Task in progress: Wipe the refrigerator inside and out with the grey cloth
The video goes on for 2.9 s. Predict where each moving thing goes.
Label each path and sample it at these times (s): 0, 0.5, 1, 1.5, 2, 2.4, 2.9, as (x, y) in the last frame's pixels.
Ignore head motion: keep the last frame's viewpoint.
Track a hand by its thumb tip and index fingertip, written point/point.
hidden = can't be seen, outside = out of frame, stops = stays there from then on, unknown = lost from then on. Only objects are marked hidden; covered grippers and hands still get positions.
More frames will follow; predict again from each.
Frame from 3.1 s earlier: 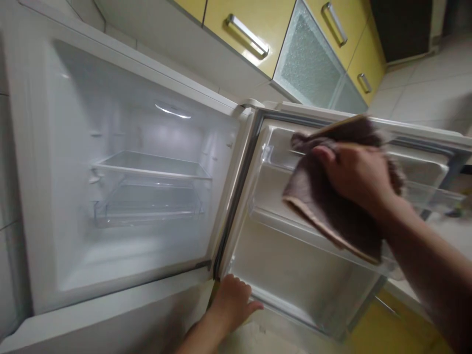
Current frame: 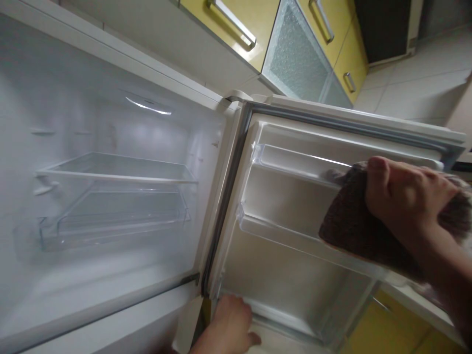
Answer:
grey-brown cloth: (376, 224) (290, 197) (428, 242) (350, 212) (354, 214) (307, 218) (297, 257)
white refrigerator door with clear shelves: (324, 224) (318, 221) (318, 230) (318, 234) (323, 234) (334, 241) (332, 241)
left hand: (262, 343)/(245, 322) (264, 346)/(239, 325) (257, 348)/(240, 332) outside/(239, 326) outside/(236, 327) outside/(233, 334) outside/(236, 336)
right hand: (366, 165)/(371, 179) (252, 144)/(269, 150) (407, 176)/(420, 195) (314, 149)/(326, 166) (350, 153)/(339, 175) (262, 199)/(278, 210) (242, 239)/(262, 226)

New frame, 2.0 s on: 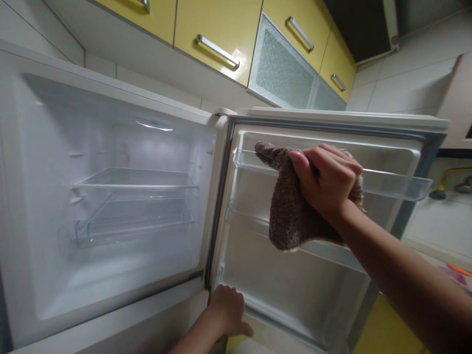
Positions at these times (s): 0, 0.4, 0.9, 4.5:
grey-brown cloth: (304, 199) (274, 205) (275, 240) (265, 223)
white refrigerator door with clear shelves: (313, 226) (323, 231) stops
left hand: (256, 338)/(237, 313) (251, 344)/(234, 319) (252, 345)/(236, 320) (255, 321)/(244, 302)
right hand: (292, 153)/(297, 170) (236, 192)/(256, 202) (230, 228)/(249, 219) (245, 214)/(259, 222)

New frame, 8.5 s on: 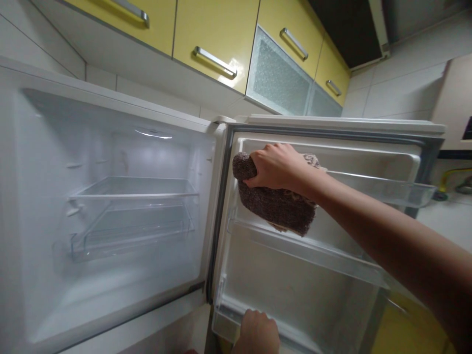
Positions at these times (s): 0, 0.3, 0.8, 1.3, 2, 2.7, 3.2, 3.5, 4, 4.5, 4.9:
grey-brown cloth: (277, 195) (287, 198) (332, 209) (387, 224) (339, 213) (266, 196) (321, 210) (331, 213) (266, 199) (331, 217) (270, 194)
white refrigerator door with clear shelves: (316, 238) (313, 238) (308, 239) (308, 239) (322, 235) (321, 231) (321, 233) (321, 236) (319, 233) (322, 232) (319, 228)
left hand: outside/(271, 339) outside/(271, 342) outside/(268, 341) outside/(269, 341) (260, 353)/(243, 327) (263, 353)/(237, 321) (262, 353)/(237, 321) (261, 350)/(242, 326) (264, 352)/(240, 323) stops
right hand: (244, 180)/(257, 167) (254, 183)/(269, 169) (290, 187)/(308, 176) (343, 198)/(364, 183) (313, 190)/(333, 179) (228, 176)/(247, 162) (283, 185)/(307, 174) (304, 189)/(333, 180) (233, 175)/(258, 166) (304, 184)/(328, 178) (247, 157)/(268, 166)

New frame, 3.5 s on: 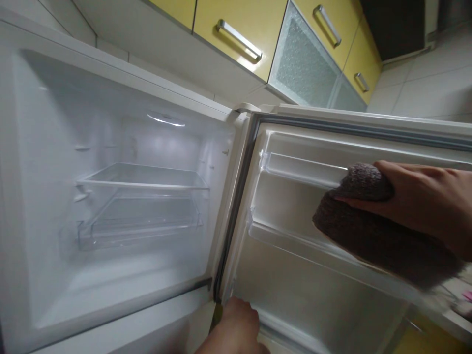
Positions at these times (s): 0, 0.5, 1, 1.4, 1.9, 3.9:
grey-brown cloth: (380, 228) (299, 204) (382, 235) (303, 199) (313, 207) (353, 305)
white refrigerator door with clear shelves: (343, 246) (341, 243) (345, 242) (342, 238) (336, 237) hidden
right hand: (346, 196)/(381, 189) (262, 173)/(289, 164) (354, 191)/(375, 185) (283, 153)/(300, 165) (324, 182)/(313, 184) (305, 259)/(323, 258)

